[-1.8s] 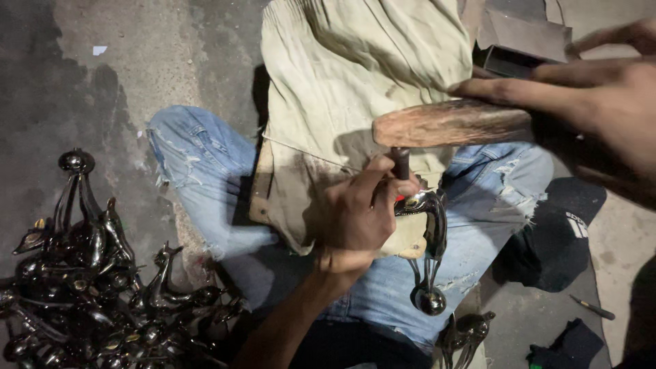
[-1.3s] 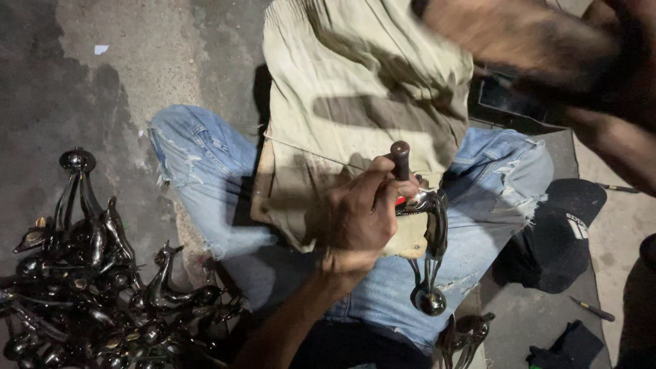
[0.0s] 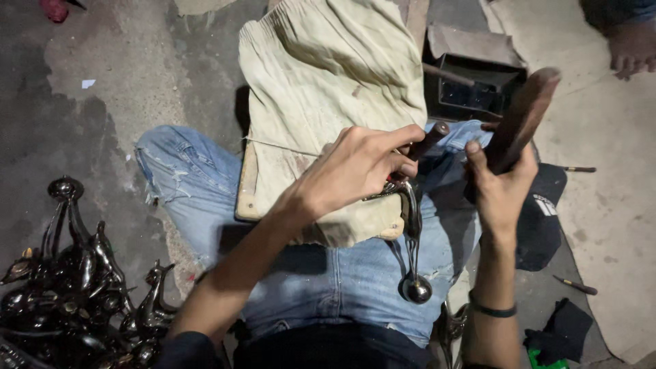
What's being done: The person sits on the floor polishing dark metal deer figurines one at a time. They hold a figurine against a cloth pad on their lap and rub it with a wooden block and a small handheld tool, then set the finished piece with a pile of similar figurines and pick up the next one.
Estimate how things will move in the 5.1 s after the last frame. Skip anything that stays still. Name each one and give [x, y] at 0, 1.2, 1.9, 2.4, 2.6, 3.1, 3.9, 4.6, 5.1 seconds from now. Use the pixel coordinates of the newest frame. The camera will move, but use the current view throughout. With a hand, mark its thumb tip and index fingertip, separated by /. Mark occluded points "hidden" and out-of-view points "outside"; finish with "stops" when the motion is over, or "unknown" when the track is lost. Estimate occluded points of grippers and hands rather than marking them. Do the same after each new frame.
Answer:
wooden block mallet: [516, 128] [623, 115] [538, 194] [529, 179] [514, 147] [504, 138] [560, 88] [460, 112] [545, 78]
metal punch tool with red tip: [423, 146] [423, 148] [376, 100] [413, 149] [417, 149] [412, 149] [407, 142] stops
left hand: [395, 158]/[421, 135] [398, 152]/[425, 140] [387, 133]/[392, 103] [396, 160]/[416, 139] [392, 154]/[418, 138] [391, 159]/[416, 145] [394, 153]/[412, 140] [391, 155]/[408, 132] [395, 151]/[413, 133]
right hand: [471, 145]/[491, 130] [564, 150]/[598, 112] [482, 194]/[507, 171] [473, 186]/[493, 177] [493, 176]/[512, 143] [547, 155]/[544, 152] [522, 145]/[546, 92] [500, 140]/[496, 73] [524, 126]/[529, 78]

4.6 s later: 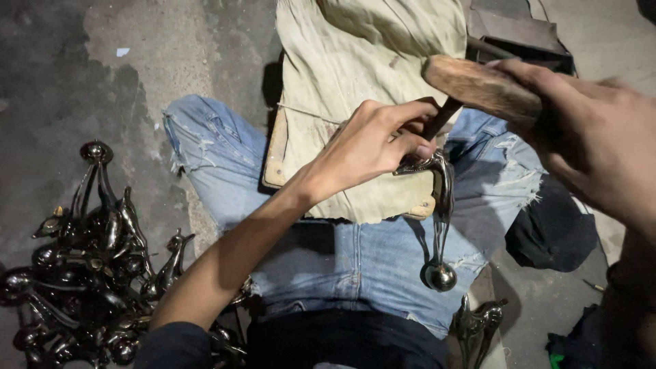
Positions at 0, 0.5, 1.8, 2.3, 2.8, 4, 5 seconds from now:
wooden block mallet: [497, 94] [595, 60] [506, 122] [475, 148] hidden hidden [505, 235]
metal punch tool with red tip: [438, 121] [441, 119] [420, 129] [314, 173] [302, 192] [286, 187] [294, 217]
dark metal deer figurine: [444, 201] [444, 201] [444, 201] [444, 201] [434, 198] [460, 190] [422, 219]
left hand: [419, 137]/[439, 114] [424, 133]/[445, 115] [405, 143]/[420, 125] [335, 186]/[327, 168] [322, 200]/[311, 185] [305, 194]/[294, 181] [321, 224]/[308, 209]
right hand: [539, 126]/[542, 52] [566, 113]/[577, 60] [521, 159]/[507, 87] [462, 164]/[490, 136] [398, 147]/[464, 86] [499, 232]/[484, 153] [426, 252]/[440, 187]

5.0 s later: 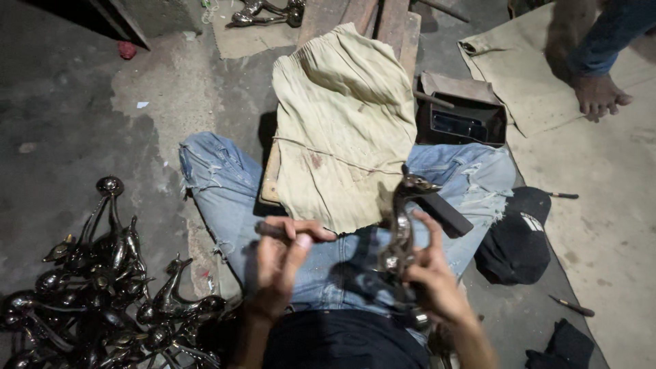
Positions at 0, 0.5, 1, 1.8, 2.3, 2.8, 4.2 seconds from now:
wooden block mallet: [443, 213] [443, 213] [443, 213] [443, 213] [443, 213] [423, 249] [433, 112]
metal punch tool with red tip: [285, 235] [299, 254] [295, 225] [288, 202] [282, 185] [295, 129] [376, 148]
dark metal deer figurine: [400, 241] [337, 242] [331, 219] [326, 199] [321, 184] stops
thin white string: [340, 160] [340, 160] [342, 156] [354, 158] [360, 168] [366, 172] [366, 172]
left hand: [309, 239]/[298, 228] [355, 257]/[328, 219] [346, 233]/[327, 200] [333, 211]/[320, 185] [326, 194]/[306, 188] [304, 133]/[290, 103] [363, 162]/[380, 131]
right hand: [406, 271]/[414, 212] [340, 258]/[338, 225] [365, 158]/[365, 143] [359, 161]/[361, 154] [378, 168]/[382, 153] [401, 221]/[405, 192] [456, 155]/[443, 113]

